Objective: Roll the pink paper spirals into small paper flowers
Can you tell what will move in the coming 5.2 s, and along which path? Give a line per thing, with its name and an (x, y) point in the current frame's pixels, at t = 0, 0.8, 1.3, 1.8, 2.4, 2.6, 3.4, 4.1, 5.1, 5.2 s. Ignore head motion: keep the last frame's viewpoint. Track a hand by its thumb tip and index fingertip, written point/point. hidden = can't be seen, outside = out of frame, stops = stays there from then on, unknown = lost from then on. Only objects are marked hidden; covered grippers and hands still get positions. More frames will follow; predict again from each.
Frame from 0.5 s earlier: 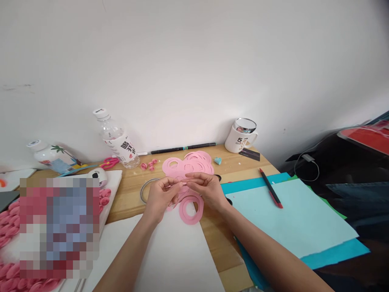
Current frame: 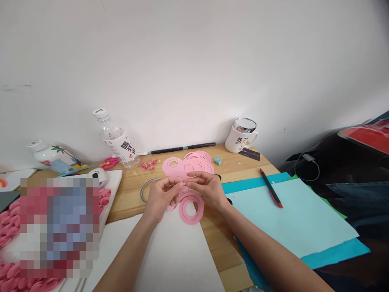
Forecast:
left hand: (184, 184)/(181, 187) (187, 185)/(185, 194) (190, 194)/(183, 207) (193, 200)/(184, 213) (188, 186)/(186, 195) (188, 188)/(190, 189) (184, 184)/(189, 179) (182, 182)/(187, 179) stops
right hand: (188, 184)/(188, 176) (185, 194)/(187, 178) (183, 204)/(185, 186) (181, 214)/(184, 189) (186, 189)/(183, 185) (190, 183)/(186, 180) (197, 175)/(196, 169) (193, 179)/(196, 179) stops

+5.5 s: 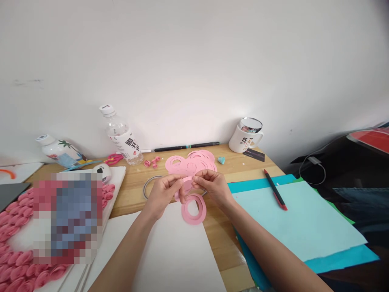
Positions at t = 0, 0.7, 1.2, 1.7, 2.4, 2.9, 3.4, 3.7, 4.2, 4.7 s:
right hand: (195, 178)/(196, 179) (197, 177)/(196, 173) (198, 175)/(199, 175) (200, 173)/(199, 171) (199, 173)/(201, 173) (200, 173)/(199, 170) (200, 173)/(201, 173) (200, 173)/(198, 172) (199, 174)/(200, 174) (199, 175)/(197, 172)

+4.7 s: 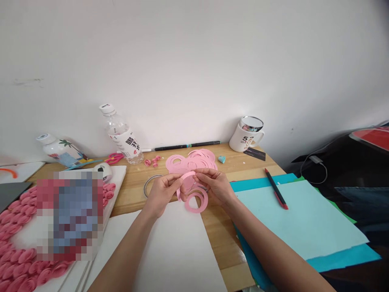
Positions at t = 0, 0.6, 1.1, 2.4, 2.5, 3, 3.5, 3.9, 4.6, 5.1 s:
left hand: (186, 179)/(190, 180) (190, 181)/(192, 196) (189, 180)/(192, 193) (187, 182)/(192, 190) (187, 181)/(192, 187) (188, 181)/(190, 193) (186, 180)/(192, 185) (187, 181)/(191, 189) (187, 180)/(191, 188) (187, 181)/(193, 180)

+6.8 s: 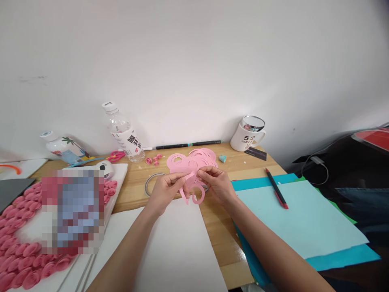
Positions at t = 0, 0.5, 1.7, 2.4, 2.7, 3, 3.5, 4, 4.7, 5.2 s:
left hand: (188, 179)/(194, 181) (190, 180)/(194, 178) (187, 178)/(188, 188) (185, 177)/(190, 178) (186, 178)/(190, 181) (186, 178)/(190, 179) stops
right hand: (199, 172)/(200, 172) (198, 175)/(196, 171) (197, 177)/(197, 175) (198, 174)/(195, 170) (197, 175)/(198, 173) (199, 173)/(198, 172) (198, 174)/(199, 172) (198, 173)/(195, 170) stops

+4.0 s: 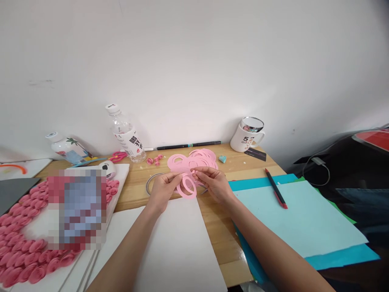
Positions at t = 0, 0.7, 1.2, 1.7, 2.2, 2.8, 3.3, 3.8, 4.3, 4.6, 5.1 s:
left hand: (185, 175)/(189, 176) (186, 176)/(189, 175) (185, 176)/(190, 177) (188, 177)/(191, 179) (188, 178)/(190, 184) (185, 177)/(187, 188) stops

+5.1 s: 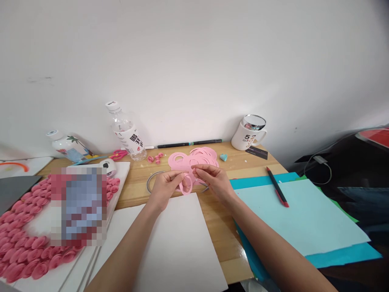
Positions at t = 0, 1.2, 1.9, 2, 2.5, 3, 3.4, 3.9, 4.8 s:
pink paper spiral: (186, 182) (187, 181) (189, 179) (189, 179) (192, 181) (194, 182) (193, 177) (195, 181) (195, 181)
left hand: (187, 174)/(188, 184) (188, 174)/(188, 184) (188, 173)/(188, 182) (188, 174)/(188, 182) (191, 176)/(194, 174) (193, 178)/(196, 176) (191, 177)/(193, 175) (194, 179)/(196, 176) (194, 179)/(196, 175)
right hand: (199, 171)/(196, 168) (199, 171)/(197, 168) (200, 170)/(196, 167) (199, 171)/(196, 168) (198, 173)/(196, 170) (197, 175)/(199, 173) (198, 172)/(194, 168) (197, 175)/(197, 173) (195, 178)/(197, 175)

